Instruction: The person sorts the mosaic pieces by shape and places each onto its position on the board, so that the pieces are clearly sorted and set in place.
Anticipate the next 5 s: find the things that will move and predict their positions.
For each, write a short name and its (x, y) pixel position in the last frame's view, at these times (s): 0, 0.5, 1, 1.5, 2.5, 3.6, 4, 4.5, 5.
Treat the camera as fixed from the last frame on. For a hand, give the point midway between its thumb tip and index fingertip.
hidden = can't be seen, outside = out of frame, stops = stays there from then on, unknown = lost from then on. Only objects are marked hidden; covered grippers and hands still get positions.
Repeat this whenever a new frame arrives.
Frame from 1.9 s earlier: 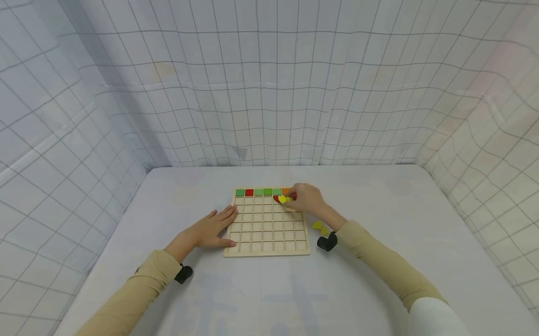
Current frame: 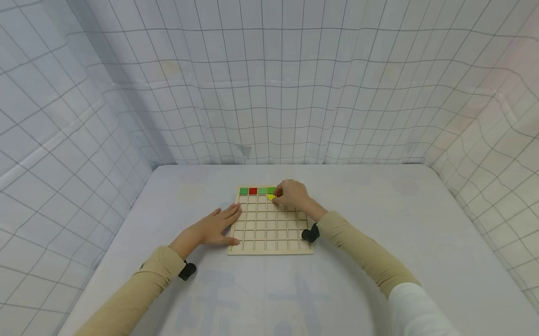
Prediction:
right hand: (265, 198) (266, 197) (274, 197) (291, 198) (319, 217) (320, 232) (321, 233) (324, 233) (326, 225)

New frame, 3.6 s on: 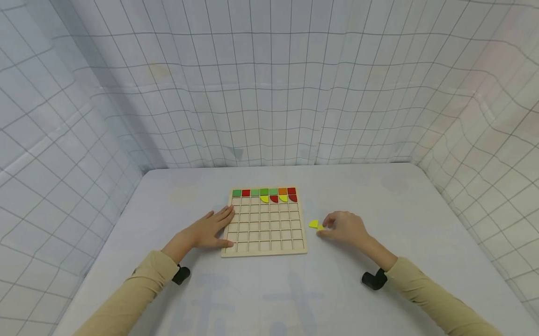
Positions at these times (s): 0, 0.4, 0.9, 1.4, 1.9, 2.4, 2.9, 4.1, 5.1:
yellow quarter-circle piece: (320, 228) (321, 228) (322, 229) (323, 222) (313, 214) (295, 210) (279, 203) (257, 198) (255, 199)
right hand: (313, 231) (314, 232) (317, 232) (318, 225) (306, 216) (289, 213) (273, 206) (251, 201) (248, 201)

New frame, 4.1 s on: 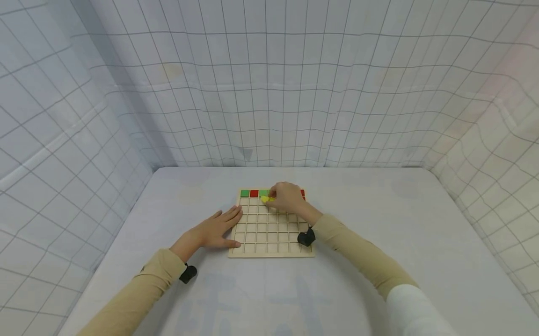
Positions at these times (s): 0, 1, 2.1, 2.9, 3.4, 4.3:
right hand: (259, 201) (256, 201) (262, 198) (287, 199) (300, 205) (316, 218)

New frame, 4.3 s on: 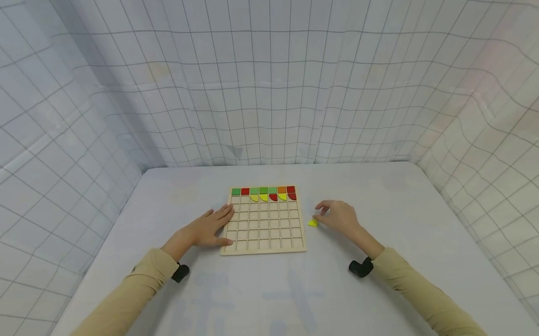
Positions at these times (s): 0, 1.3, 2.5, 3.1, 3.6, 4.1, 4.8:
yellow quarter-circle piece: (312, 223) (313, 221) (315, 220) (302, 216) (284, 210) (267, 202) (248, 197)
right hand: (306, 214) (300, 219) (309, 223) (296, 217) (277, 212) (261, 204) (242, 199)

